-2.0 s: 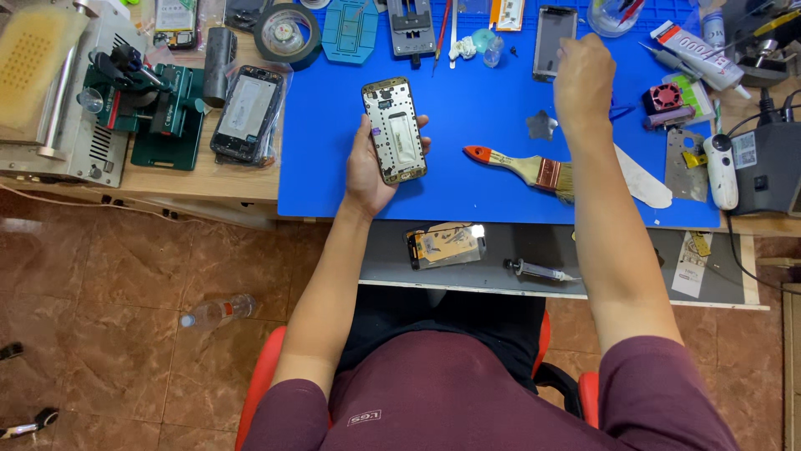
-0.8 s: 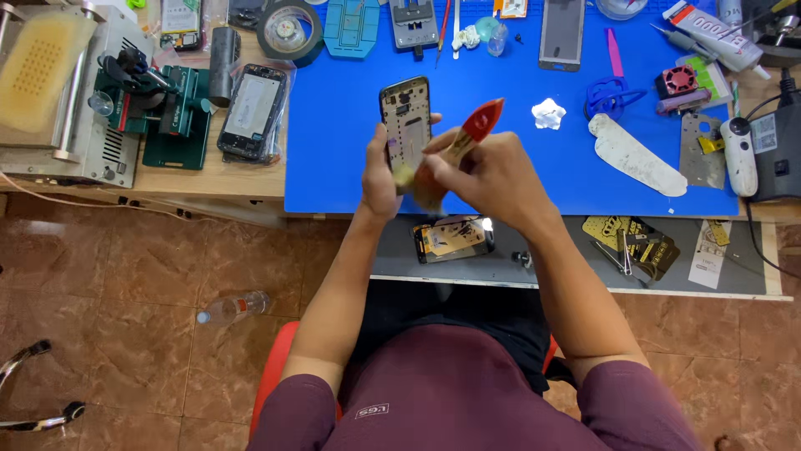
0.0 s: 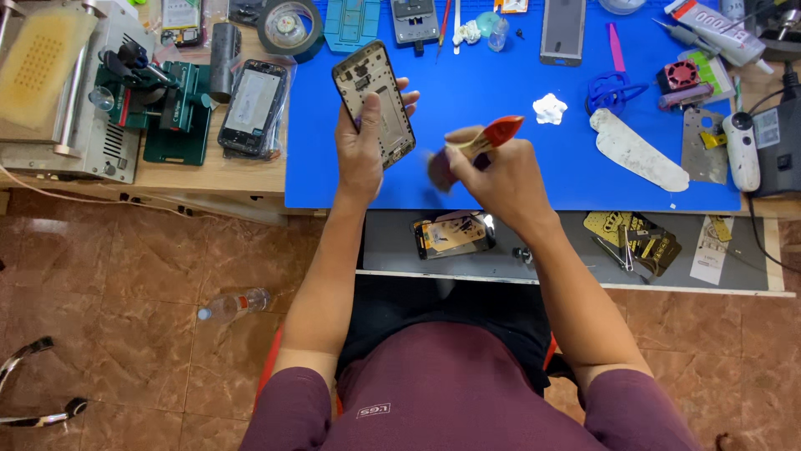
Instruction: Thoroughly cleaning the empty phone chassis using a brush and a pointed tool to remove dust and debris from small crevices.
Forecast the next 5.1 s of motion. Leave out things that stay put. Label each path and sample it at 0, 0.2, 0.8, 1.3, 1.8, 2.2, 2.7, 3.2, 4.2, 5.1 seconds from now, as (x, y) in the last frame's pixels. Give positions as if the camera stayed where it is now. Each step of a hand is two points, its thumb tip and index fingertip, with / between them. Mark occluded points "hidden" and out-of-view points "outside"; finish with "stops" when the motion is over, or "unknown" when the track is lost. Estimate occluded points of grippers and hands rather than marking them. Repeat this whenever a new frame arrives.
empty phone chassis: (374, 104) (379, 99) (386, 109) (377, 104) (403, 128) (405, 128) stops
paintbrush with red-tipped handle: (471, 148) (478, 145) (490, 126) (484, 154) (539, 138) (640, 121) (658, 120) (621, 130) stops
left hand: (371, 99)/(384, 75) (378, 94)/(394, 71) (382, 97)/(397, 76) (371, 93)/(379, 65) (409, 117)/(407, 90) (401, 117)/(408, 89) (378, 107)/(420, 94) (385, 104)/(426, 96) (381, 106)/(421, 91) (381, 107)/(415, 90)
right hand: (454, 153)/(452, 152) (457, 146)/(456, 117) (466, 130)/(468, 98) (465, 158)/(463, 135) (519, 134)/(509, 114) (623, 111)/(633, 82) (648, 120)/(645, 90) (583, 106)/(583, 86) (678, 60)/(678, 50) (626, 106)/(633, 90)

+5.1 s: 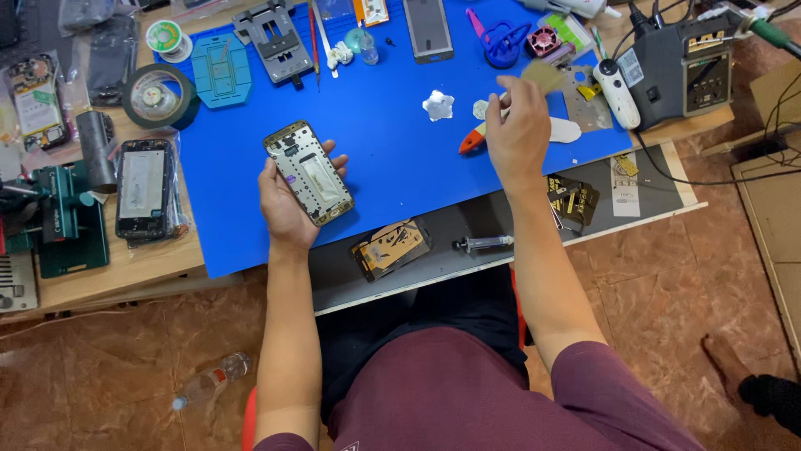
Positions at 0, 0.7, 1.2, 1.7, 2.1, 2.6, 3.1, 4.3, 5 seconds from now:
empty phone chassis: (309, 173) (293, 171) stops
thin red-handled pointed tool: (313, 41) (313, 41) (309, 46) (348, 96) (366, 172) (357, 201) (363, 202) hidden hidden
left hand: (271, 158)/(302, 131) (250, 156)/(291, 130) (247, 155)/(287, 127) (287, 155)/(276, 138) (285, 156)/(271, 140) (281, 155)/(272, 136) (282, 154)/(275, 136) stops
right hand: (499, 95)/(499, 80) (316, 49)/(323, 55) (318, 65)/(324, 71) (339, 124)/(330, 117) (355, 172)/(344, 160) (350, 203)/(341, 185) (355, 203)/(342, 181) (358, 201)/(342, 178) (351, 195)/(336, 173)

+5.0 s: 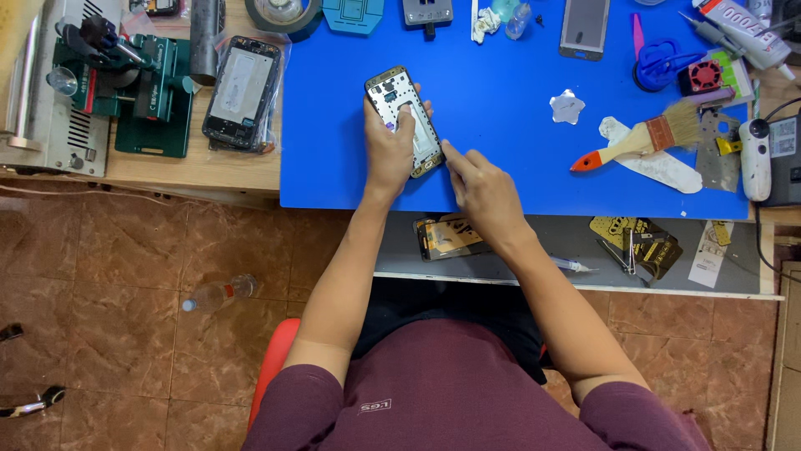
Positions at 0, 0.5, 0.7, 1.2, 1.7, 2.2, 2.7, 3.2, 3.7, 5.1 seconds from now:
empty phone chassis: (404, 121) (403, 121) (402, 122) (405, 122) (401, 125) (407, 127) (405, 128) (402, 127) (402, 126) (425, 114)
left hand: (406, 106)/(395, 83) (409, 108)/(395, 84) (408, 108)/(394, 84) (412, 109)/(399, 83) (410, 112)/(397, 87) (415, 116)/(402, 89) (412, 114)/(398, 88) (411, 114)/(398, 89) (407, 117)/(390, 93) (427, 100)/(424, 78)
right hand: (451, 169)/(445, 141) (448, 149)/(437, 129) (445, 150)/(436, 131) (441, 142)/(433, 122) (430, 127)/(421, 105) (449, 136)/(439, 117) (447, 137)/(432, 119) (437, 127)/(425, 106) (431, 113)/(417, 91) (452, 69)/(447, 63)

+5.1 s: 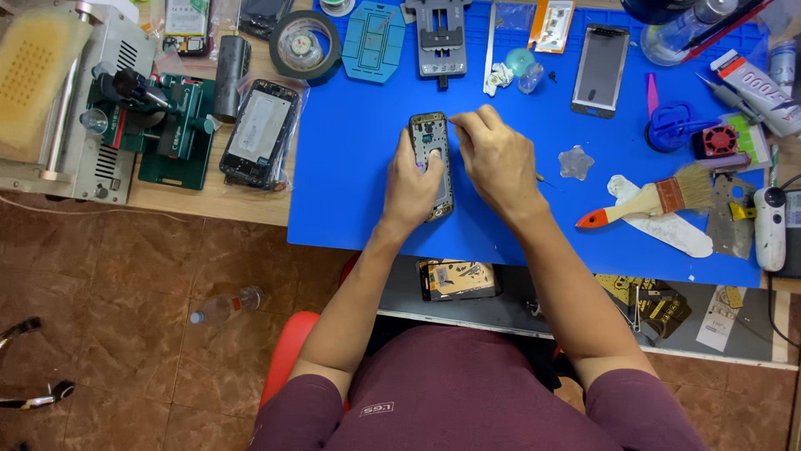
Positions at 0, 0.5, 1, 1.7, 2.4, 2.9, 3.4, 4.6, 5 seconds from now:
thin red-handled pointed tool: (494, 149) (503, 147) (498, 170) (510, 221) (502, 167) (504, 144) (506, 186) (497, 156) (496, 155)
right hand: (458, 128)/(454, 122) (455, 121)/(451, 121) (454, 142)/(449, 146) (459, 198)/(459, 196) (453, 147)/(456, 137) (447, 122)/(452, 123) (456, 163)/(457, 166) (450, 129)/(448, 126) (449, 126)/(449, 125)

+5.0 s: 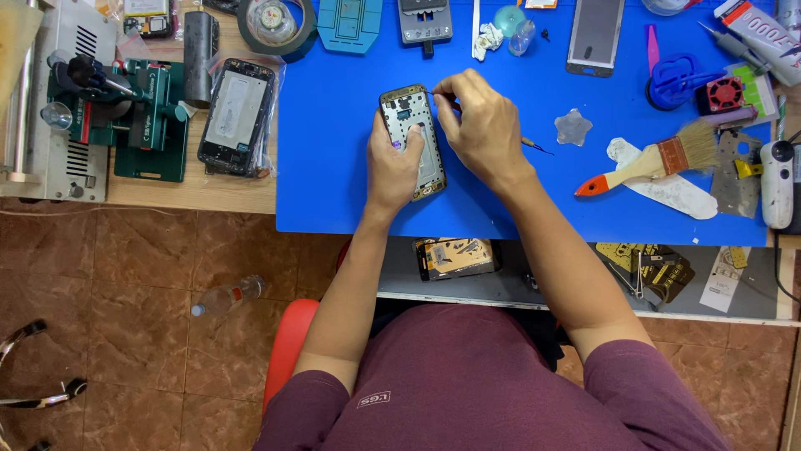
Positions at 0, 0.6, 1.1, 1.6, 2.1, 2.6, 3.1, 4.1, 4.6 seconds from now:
empty phone chassis: (413, 142) (414, 141) (412, 142) (410, 143) (404, 142) (416, 146) (399, 146) (438, 180) (424, 175)
thin red-handled pointed tool: (491, 124) (488, 124) (502, 168) (509, 211) (495, 182) (511, 195) (523, 205) (497, 149) (505, 161)
left hand: (416, 124)/(411, 108) (416, 125)/(412, 111) (412, 132)/(410, 109) (411, 131)/(405, 107) (408, 130)/(389, 99) (415, 140)/(396, 107) (404, 139)/(394, 108) (443, 161)/(436, 130) (431, 161)/(421, 129)
right hand: (439, 95)/(439, 94) (435, 93)/(440, 95) (450, 140)/(449, 145) (458, 186)/(462, 187) (464, 189)/(470, 173) (463, 184)/(463, 187) (467, 195)/(487, 211) (464, 120)/(466, 126) (469, 140)/(493, 169)

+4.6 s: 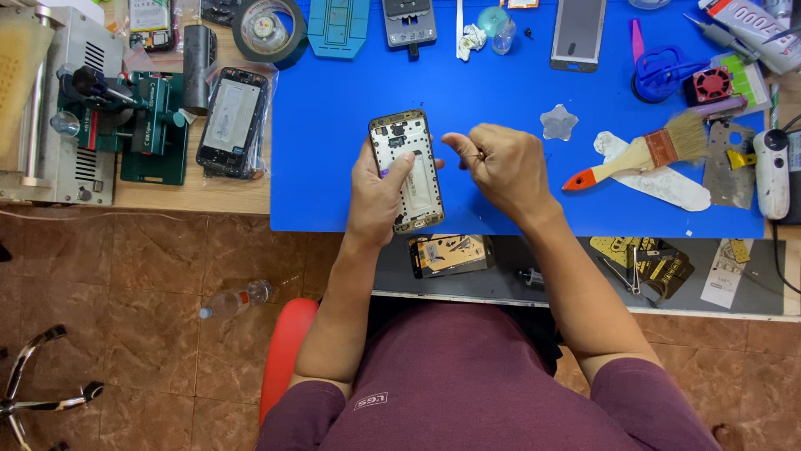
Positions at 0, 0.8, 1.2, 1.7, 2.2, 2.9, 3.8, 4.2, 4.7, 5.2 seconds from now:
empty phone chassis: (407, 172) (417, 173) (420, 175) (418, 175) (419, 168) (420, 170) (420, 174) (416, 174) (423, 177) (422, 178)
thin red-handled pointed tool: (483, 155) (472, 162) (478, 164) (476, 166) (475, 161) (478, 165) (477, 167) (469, 169) (469, 153) (473, 157)
left hand: (412, 157)/(403, 128) (422, 137)/(413, 111) (428, 136)/(423, 116) (427, 137)/(422, 117) (425, 130)/(421, 111) (425, 131)/(422, 112) (427, 134)/(426, 119) (425, 130)/(425, 118) (426, 133)/(430, 116) (430, 135)/(435, 116)
right hand: (446, 135)/(473, 164) (441, 143)/(428, 128) (444, 143)/(432, 127) (441, 145)/(427, 128) (440, 139)/(426, 123) (441, 142)/(426, 126) (443, 148)/(428, 129) (437, 145)/(427, 126) (440, 143)/(439, 138) (439, 140)/(435, 141)

